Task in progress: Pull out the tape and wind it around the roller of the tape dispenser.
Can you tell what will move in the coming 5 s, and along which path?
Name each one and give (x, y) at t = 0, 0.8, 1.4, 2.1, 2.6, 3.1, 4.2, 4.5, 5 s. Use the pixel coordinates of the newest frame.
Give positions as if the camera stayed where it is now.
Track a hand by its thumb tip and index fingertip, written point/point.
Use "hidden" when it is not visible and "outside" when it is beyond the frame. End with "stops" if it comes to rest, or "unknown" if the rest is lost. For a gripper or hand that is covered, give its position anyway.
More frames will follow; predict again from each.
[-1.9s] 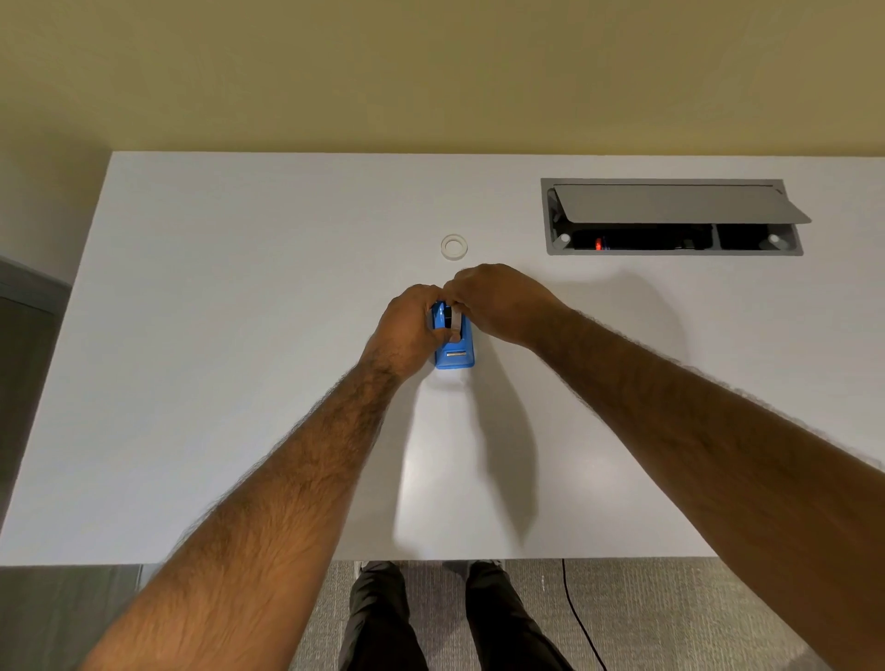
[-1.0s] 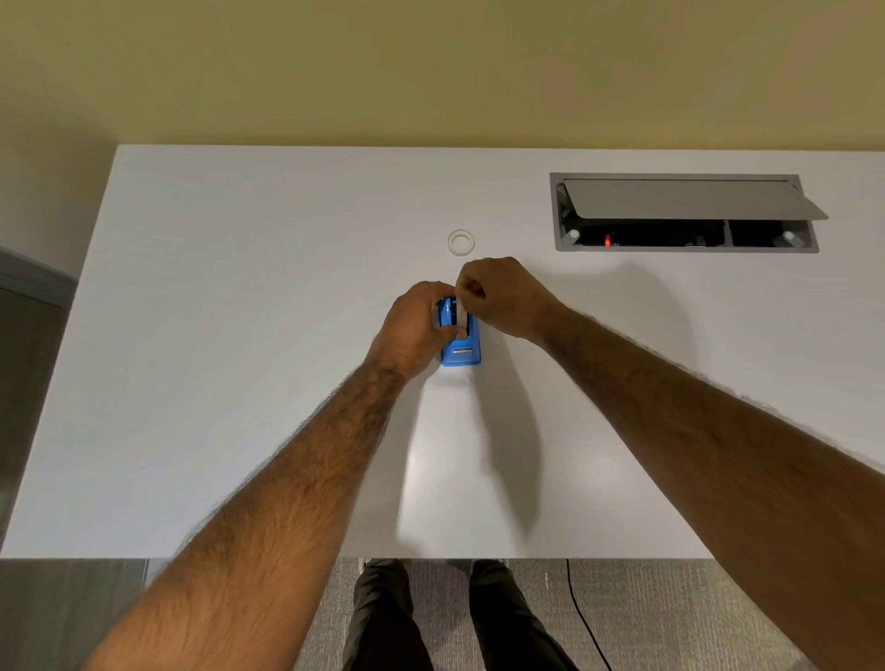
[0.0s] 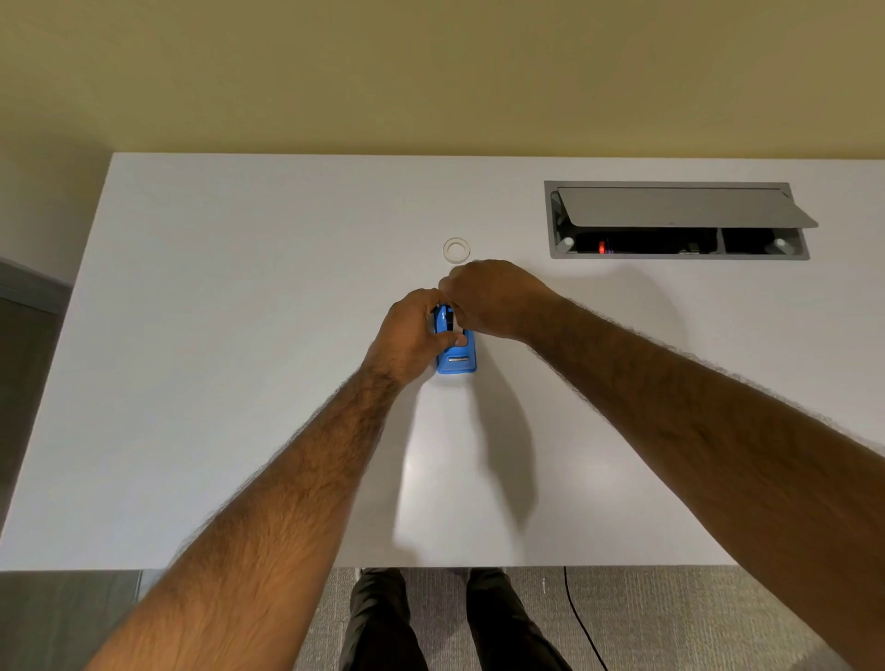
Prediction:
right hand: (457, 305)/(458, 303) (460, 300)/(463, 303) (457, 300)/(460, 299) (479, 302)/(475, 306) (487, 288)/(491, 307) (456, 316)/(465, 309) (470, 305)/(465, 303) (476, 294)/(476, 305) (449, 305)/(465, 306)

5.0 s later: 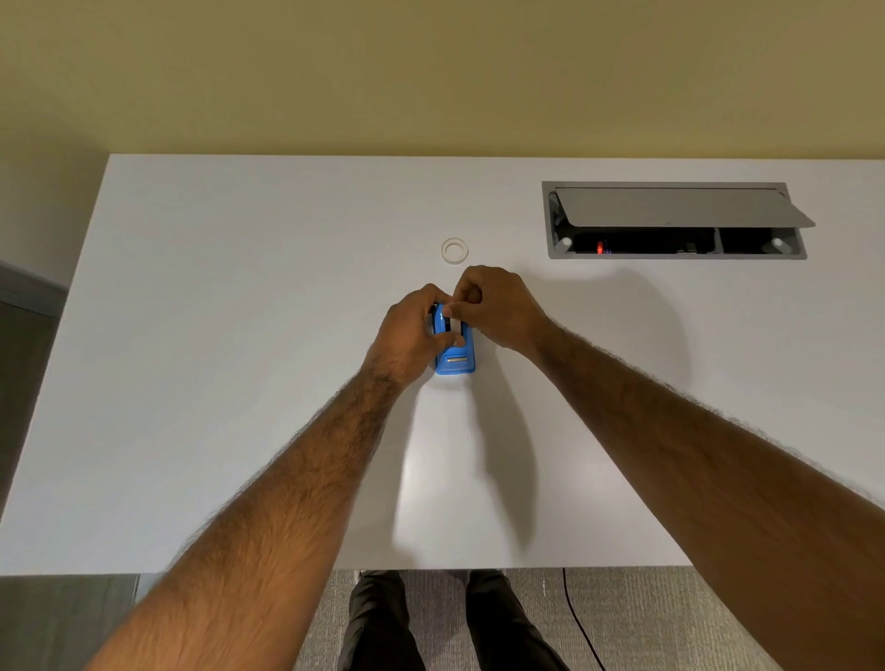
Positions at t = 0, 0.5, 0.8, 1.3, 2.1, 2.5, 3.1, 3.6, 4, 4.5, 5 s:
right hand: (447, 305)/(463, 307) (458, 300)/(462, 302) (458, 315)/(461, 304) (460, 299)/(462, 301) (462, 300)/(460, 306) (460, 298)/(461, 302) (461, 299)/(461, 304) (468, 293)/(469, 302) (466, 307)/(465, 313) stops

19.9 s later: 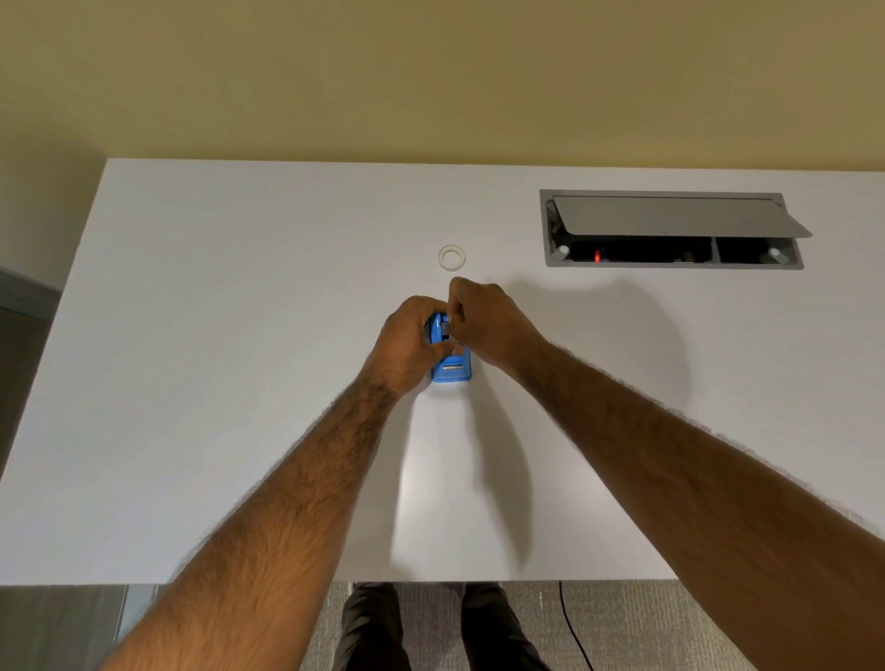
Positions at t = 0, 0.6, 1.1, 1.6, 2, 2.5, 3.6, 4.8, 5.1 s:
left hand: (459, 348)/(450, 317) (457, 347)/(451, 318) (459, 348)/(450, 318) (458, 348)/(448, 317) (459, 348)/(447, 317) (459, 350)/(449, 315) (460, 351)/(448, 312) (432, 319)/(443, 307) (432, 318)/(443, 307)
right hand: (457, 312)/(459, 312) (453, 314)/(460, 314) (458, 309)/(459, 310) (459, 312)/(461, 315) (453, 304)/(461, 312) (459, 303)/(464, 315) (459, 314)/(460, 312) (485, 365)/(480, 361) (483, 343)/(467, 362)

